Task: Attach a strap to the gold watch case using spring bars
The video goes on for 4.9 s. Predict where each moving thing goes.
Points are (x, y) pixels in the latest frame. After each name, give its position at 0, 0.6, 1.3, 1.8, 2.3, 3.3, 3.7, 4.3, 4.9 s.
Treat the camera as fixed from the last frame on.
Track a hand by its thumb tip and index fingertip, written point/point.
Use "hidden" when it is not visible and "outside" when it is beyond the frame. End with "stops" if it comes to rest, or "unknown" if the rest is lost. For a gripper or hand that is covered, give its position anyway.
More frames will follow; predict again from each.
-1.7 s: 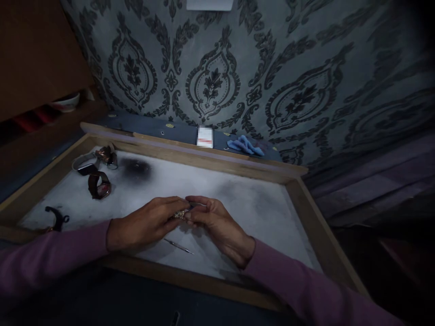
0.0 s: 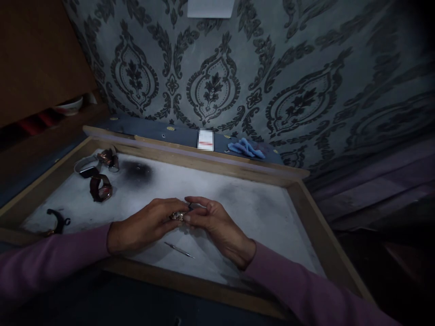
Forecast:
right hand: (182, 219)/(184, 199) (182, 218)/(184, 199) (182, 216)/(183, 199) (185, 209)/(185, 200) (182, 217)/(184, 201) stops

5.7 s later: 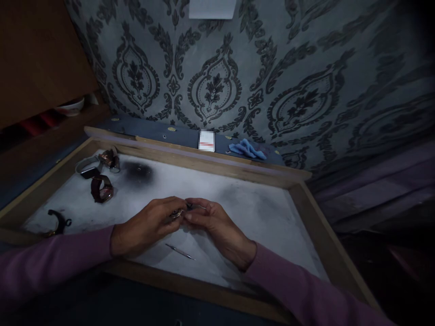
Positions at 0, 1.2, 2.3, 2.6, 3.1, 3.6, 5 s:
thin metal spring bar tool: (179, 251) (192, 231) (193, 218) (192, 218) (192, 212) (190, 217) (189, 219)
left hand: (184, 218)/(192, 218) (177, 211)/(186, 206) (181, 215)/(190, 211) (181, 215)/(191, 209) (181, 213)/(192, 212) (183, 215)/(190, 213) (180, 217)/(189, 215)
right hand: (183, 215)/(184, 202) (190, 234)/(189, 230) (193, 217)/(194, 224) (191, 217)/(188, 217) (190, 211)/(186, 215) (188, 214)/(181, 215) (187, 218)/(178, 217)

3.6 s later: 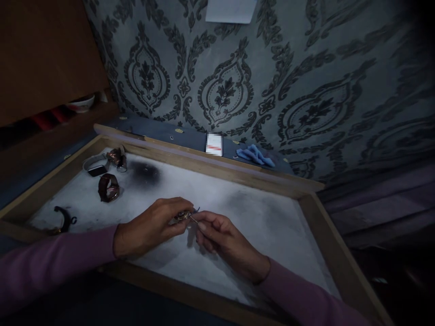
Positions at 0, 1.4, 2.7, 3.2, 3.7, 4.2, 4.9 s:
gold watch case: (184, 216) (182, 217) hidden (173, 215) (173, 215) (173, 215) hidden
left hand: (192, 221)/(198, 219) (188, 223)/(197, 222) (177, 218)/(183, 218) (180, 218)/(185, 219) stops

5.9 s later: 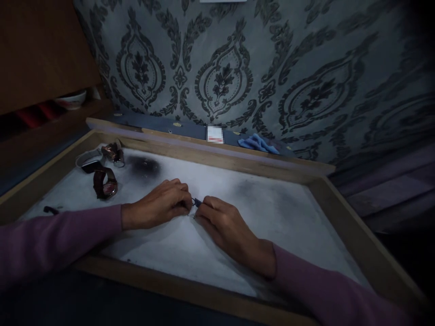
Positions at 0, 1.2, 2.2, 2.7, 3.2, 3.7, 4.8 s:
left hand: (190, 209)/(188, 213) (193, 205)/(189, 212) (205, 205)/(195, 209) (206, 207)/(198, 209) (205, 199)/(197, 203) (203, 204)/(196, 207) (202, 208)/(196, 209)
right hand: (198, 214)/(198, 222) (201, 206)/(202, 213) (199, 204)/(200, 216) (199, 206)/(202, 220) (203, 207)/(195, 214) (201, 211)/(189, 215) (197, 213)/(189, 220)

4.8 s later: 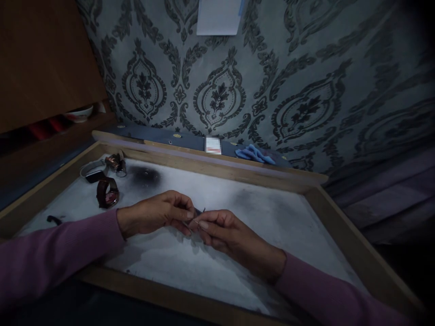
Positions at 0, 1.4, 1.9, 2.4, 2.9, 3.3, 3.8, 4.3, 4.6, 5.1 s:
left hand: (200, 217)/(195, 218) (203, 214)/(196, 215) (203, 212)/(197, 212) (204, 213)/(196, 214) (205, 214)/(197, 216) (204, 215)/(197, 216) (204, 216)/(195, 218) (206, 221)/(198, 222) (207, 223)/(197, 224) (210, 225)/(198, 224)
right hand: (196, 222)/(188, 229) (199, 220)/(193, 224) (200, 220)/(197, 222) (199, 222)/(197, 223) (199, 220)/(195, 222) (198, 221)/(195, 223) (196, 221)/(195, 227) (197, 222)/(199, 231) stops

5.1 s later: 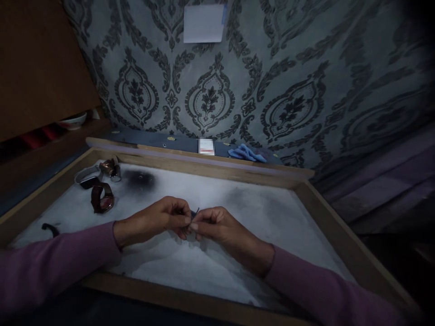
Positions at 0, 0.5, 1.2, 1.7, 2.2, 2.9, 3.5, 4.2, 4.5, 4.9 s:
gold watch case: hidden (168, 215) (173, 218) (179, 215) (184, 221) (182, 224) stops
left hand: (200, 222)/(190, 223) (172, 212)/(167, 207) (180, 226)/(175, 223) (185, 217)/(184, 218) (191, 221)/(188, 225) (192, 223)/(189, 228) (190, 222)/(189, 226) (191, 222)/(188, 225) stops

